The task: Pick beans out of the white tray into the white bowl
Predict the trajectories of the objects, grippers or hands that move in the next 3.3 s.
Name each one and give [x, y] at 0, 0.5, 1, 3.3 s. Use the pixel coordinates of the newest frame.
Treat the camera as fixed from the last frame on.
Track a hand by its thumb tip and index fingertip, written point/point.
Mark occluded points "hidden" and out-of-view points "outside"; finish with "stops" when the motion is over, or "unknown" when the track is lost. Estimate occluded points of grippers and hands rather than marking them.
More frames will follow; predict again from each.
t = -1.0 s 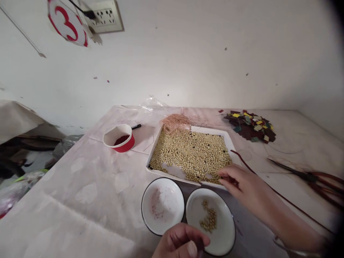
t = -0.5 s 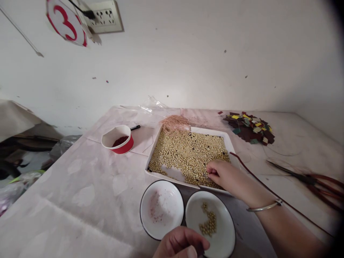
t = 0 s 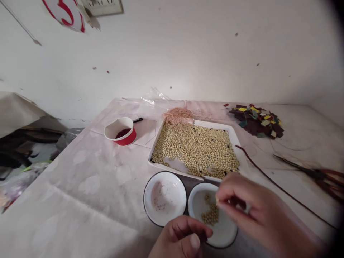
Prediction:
small yellow soybean: [218, 203] [216, 213] [213, 223] hidden
right hand: [221, 196]/[222, 204] [207, 244]/[209, 256] [218, 230]/[212, 235] [225, 195]/[225, 200]

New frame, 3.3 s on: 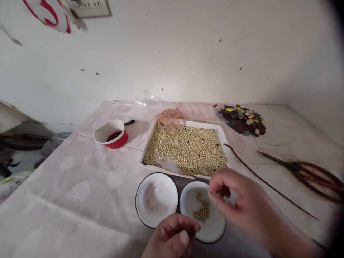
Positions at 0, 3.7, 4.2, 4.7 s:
right hand: [213, 190]/[213, 195] [208, 197]/[203, 199] [206, 167]/[204, 170] [210, 177]/[211, 181]

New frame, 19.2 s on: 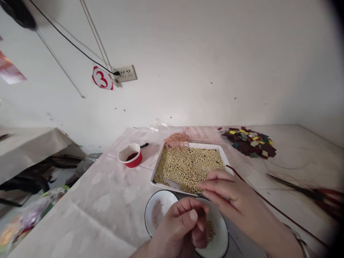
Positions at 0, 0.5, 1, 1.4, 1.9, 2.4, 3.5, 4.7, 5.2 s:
left hand: [195, 214]/[206, 214] [182, 209]/[190, 219] [179, 206]/[184, 218] [182, 206]/[188, 221] [182, 209]/[188, 216] [185, 208]/[192, 209] [185, 200]/[191, 201] [187, 208]/[193, 214] [186, 206]/[193, 208]
right hand: [204, 189]/[194, 189] [190, 211]/[179, 210] [189, 216]/[171, 199] [191, 209]/[175, 197] [193, 210]/[191, 217] [197, 207]/[197, 217] [208, 185]/[209, 183] [190, 208]/[187, 213] [192, 206]/[192, 213]

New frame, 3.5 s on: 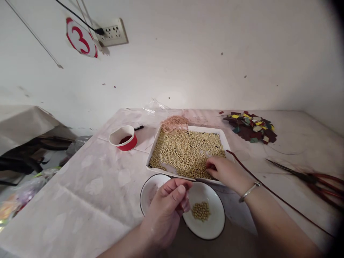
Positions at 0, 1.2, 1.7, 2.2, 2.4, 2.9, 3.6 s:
left hand: [184, 187]/[190, 187] [186, 196]/[193, 201] [186, 194]/[193, 195] [185, 187]/[193, 189] [186, 186]/[193, 188] [184, 183]/[192, 185] [170, 179]/[181, 179]
right hand: [204, 168]/[205, 167] [191, 196]/[186, 201] [193, 195]/[191, 201] [211, 173]/[208, 178] [206, 172]/[202, 171] [206, 166]/[205, 168] outside

